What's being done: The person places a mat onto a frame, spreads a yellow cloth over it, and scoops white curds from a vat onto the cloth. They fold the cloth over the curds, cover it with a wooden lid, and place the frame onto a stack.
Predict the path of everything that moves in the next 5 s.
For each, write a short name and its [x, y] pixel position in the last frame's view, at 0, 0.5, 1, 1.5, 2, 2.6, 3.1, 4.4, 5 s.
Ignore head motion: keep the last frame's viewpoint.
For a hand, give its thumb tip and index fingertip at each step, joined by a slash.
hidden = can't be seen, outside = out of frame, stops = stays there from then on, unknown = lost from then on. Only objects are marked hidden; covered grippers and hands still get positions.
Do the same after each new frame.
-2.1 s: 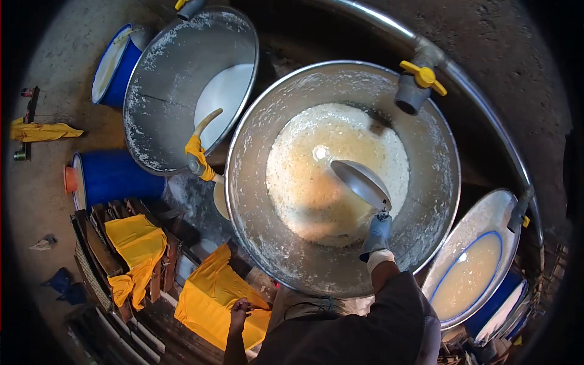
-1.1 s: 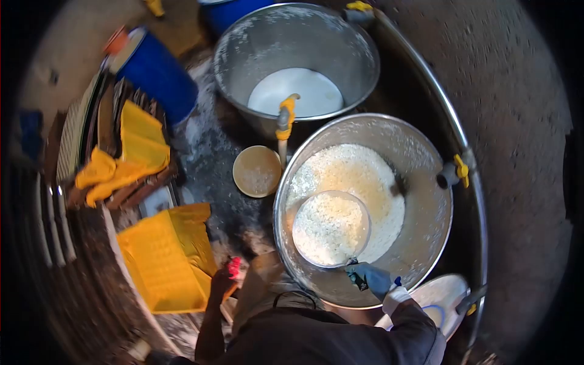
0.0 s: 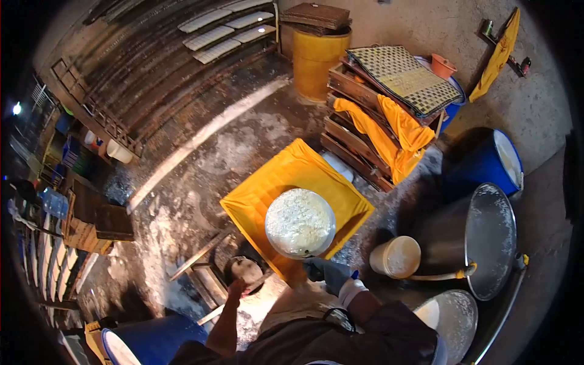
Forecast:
round metal scoop with handle: [300, 224] [383, 173] [444, 345] [417, 328] [430, 317] [427, 327] [353, 244] [447, 326] [410, 348]
left hand: [242, 277]/[245, 279] [251, 290]/[252, 292] [308, 290]/[302, 294] [370, 298]/[362, 295] [372, 298]/[367, 298] [301, 258]/[296, 247] [260, 239]/[243, 225] [319, 250]/[317, 237] [393, 294]/[389, 290]
right hand: [311, 258]/[310, 265] [385, 213]/[385, 214] [424, 343]/[421, 344] [403, 336]/[401, 333] [417, 334]/[414, 337] [405, 358]/[404, 361] [355, 286]/[356, 291] [424, 333]/[422, 335] [399, 333]/[397, 335]

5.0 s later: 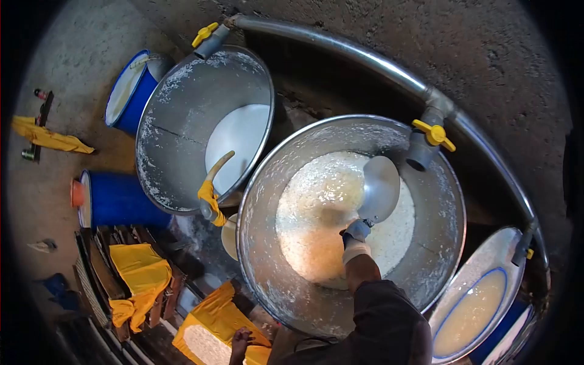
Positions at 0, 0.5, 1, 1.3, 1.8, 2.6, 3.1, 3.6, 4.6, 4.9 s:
round metal scoop with handle: [379, 190] [329, 195] [296, 268] [260, 323] outside [181, 342] [217, 286] [406, 254] [345, 224] [281, 292]
left hand: [246, 329]/[246, 326] [251, 338]/[254, 336] [258, 340]/[259, 333] [240, 360]/[241, 356] outside outside [237, 362]/[230, 361] [248, 331]/[247, 330] [251, 326]/[253, 323] [243, 341]/[245, 339]
right hand: [350, 221]/[354, 222] [332, 225]/[339, 229] [325, 307]/[329, 312] [299, 351]/[302, 355] outside [200, 346]/[205, 347] [243, 320]/[247, 318] [373, 256]/[370, 259] [350, 266]/[351, 271] [315, 330]/[316, 334]

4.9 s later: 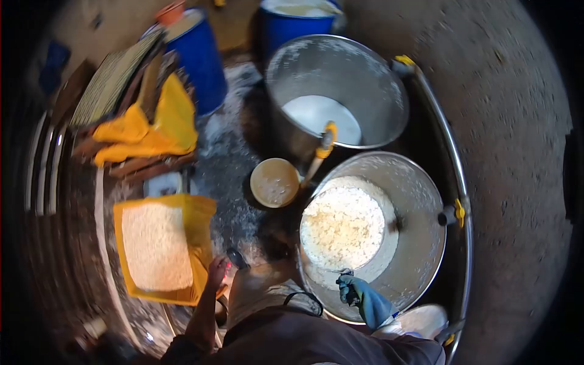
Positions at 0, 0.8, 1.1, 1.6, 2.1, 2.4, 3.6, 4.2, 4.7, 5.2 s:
round metal scoop with handle: [342, 230] [141, 255] [137, 254] [174, 155] [398, 231] [394, 243] [345, 246] [208, 246] [143, 254] [152, 164]
left hand: [225, 258]/[226, 258] [168, 303]/[154, 300] [166, 302]/[154, 300] [165, 291]/[155, 289] [229, 253]/[227, 252] [265, 251]/[260, 250] [227, 279]/[228, 277] [180, 305]/[175, 305] [185, 305]/[168, 306] [184, 299]/[166, 299]
right hand: [342, 275]/[340, 279] [166, 278]/[168, 281] [160, 264]/[162, 267] [201, 194]/[208, 189] [401, 258]/[400, 261] [415, 253]/[414, 255] [364, 286]/[361, 290] [246, 291]/[248, 295] [167, 274]/[169, 277] [178, 192]/[184, 190]

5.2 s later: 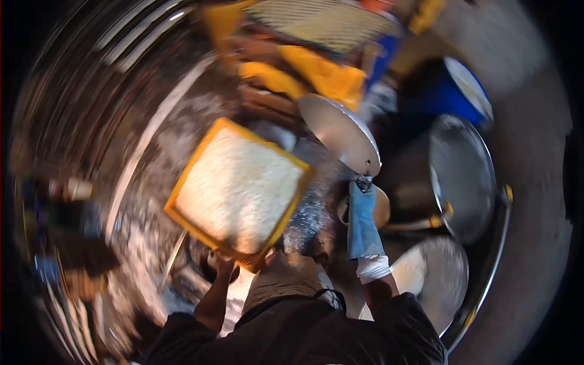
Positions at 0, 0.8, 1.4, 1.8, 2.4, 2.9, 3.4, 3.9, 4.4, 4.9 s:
round metal scoop with handle: [340, 135] [403, 309] [372, 297] [392, 291] [397, 276] [259, 198] [250, 176] [437, 216] [405, 306] [370, 281]
left hand: [236, 253]/[216, 242] [346, 257]/[341, 255] [353, 262]/[346, 259] [330, 256]/[329, 253] [247, 282]/[243, 275] [234, 259]/[210, 247] [235, 261]/[210, 248] [236, 251]/[219, 240] [337, 256]/[331, 249] [338, 267]/[334, 260]
right hand: [352, 179]/[355, 180] [396, 329]/[394, 330] [371, 316]/[368, 318] [385, 323]/[383, 326] [390, 321]/[391, 322] [276, 245]/[277, 248] [265, 204]/[265, 208] [415, 247]/[418, 245] [391, 321]/[386, 322] [364, 301]/[361, 303]

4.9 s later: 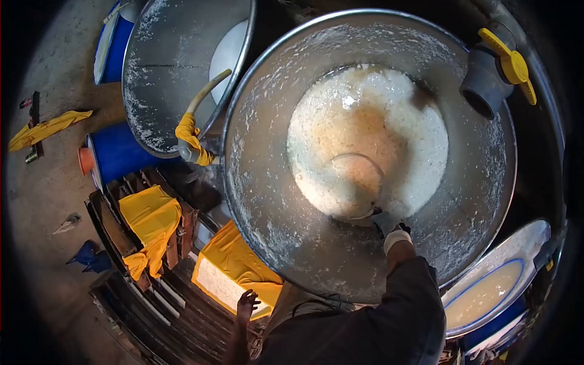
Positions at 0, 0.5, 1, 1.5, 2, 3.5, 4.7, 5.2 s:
round metal scoop with handle: [351, 187] [327, 212] [261, 278] [217, 306] [215, 304] [347, 163] [233, 292] [210, 316]
left hand: [254, 295]/[252, 289] [260, 293]/[262, 290] [292, 307]/[295, 304] [263, 316]/[256, 319] [263, 320]/[255, 323] [251, 299]/[251, 299] [282, 310]/[282, 307] [267, 313]/[263, 317]
right hand: [375, 210]/[377, 214] [366, 254]/[369, 259] [307, 322]/[311, 326] [238, 318]/[241, 319] [226, 306]/[230, 308] [359, 193]/[360, 202] [274, 328]/[279, 332] [223, 324]/[225, 325]

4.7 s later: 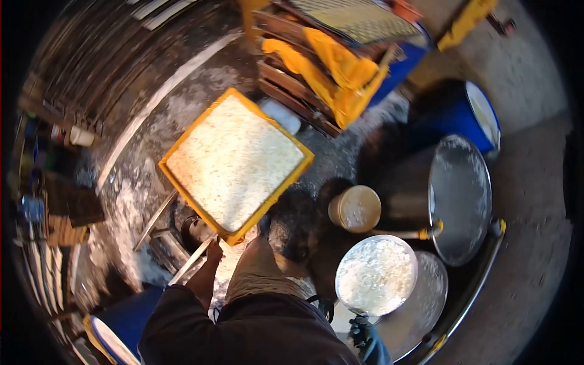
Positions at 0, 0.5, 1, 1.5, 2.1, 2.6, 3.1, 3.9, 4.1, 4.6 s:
round metal scoop with handle: [376, 276] [246, 173] [253, 149] [432, 228] [387, 308] [382, 269] [380, 291] [314, 219] [264, 178] [239, 151]
left hand: [219, 241]/[215, 235] [210, 221]/[194, 210] [209, 220]/[193, 210] [213, 213]/[202, 208] [305, 249]/[301, 248] [303, 244]/[298, 248] [280, 249]/[279, 248] [213, 223]/[197, 209] [209, 219]/[189, 205] [209, 220]/[190, 204]
right hand: [356, 315]/[356, 320] [259, 215]/[256, 218] [260, 182]/[261, 186] [386, 250]/[385, 248] [370, 306]/[365, 305] [365, 279]/[364, 283] [360, 314]/[358, 317] [311, 276]/[310, 280] [274, 234]/[273, 238] [251, 188]/[252, 189]

